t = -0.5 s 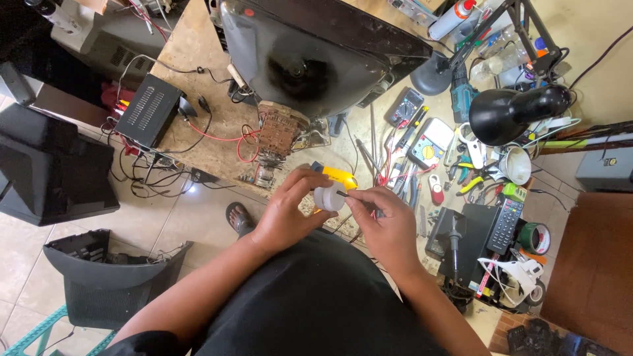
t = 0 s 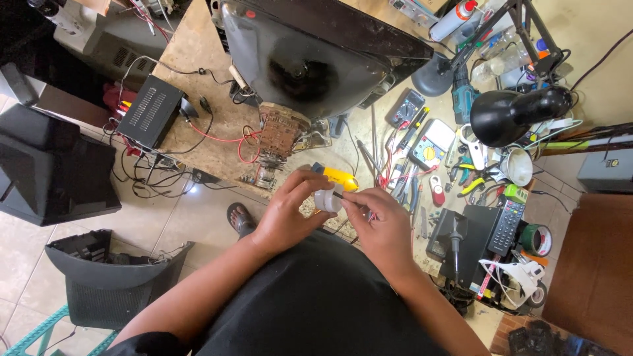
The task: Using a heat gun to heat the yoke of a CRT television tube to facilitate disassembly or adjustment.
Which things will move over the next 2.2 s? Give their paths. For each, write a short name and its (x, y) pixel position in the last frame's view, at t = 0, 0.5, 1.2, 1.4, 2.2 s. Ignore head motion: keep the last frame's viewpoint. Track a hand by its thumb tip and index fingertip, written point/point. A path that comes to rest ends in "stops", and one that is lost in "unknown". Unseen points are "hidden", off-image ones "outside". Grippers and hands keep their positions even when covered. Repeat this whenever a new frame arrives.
small white plastic bottle: (326, 200) (328, 195) (296, 200) (294, 195) (272, 184)
thin black-tipped tool: (340, 196) (346, 202) (371, 196) (363, 183) (340, 187)
left hand: (333, 212)/(332, 185) (334, 209)/(332, 180) (303, 209)/(296, 190) (303, 205)/(294, 185) (188, 115)/(182, 119)
right hand: (344, 202)/(344, 195) (353, 206)/(351, 202) (382, 201)/(377, 199) (375, 188)/(370, 185) (348, 199)/(347, 194)

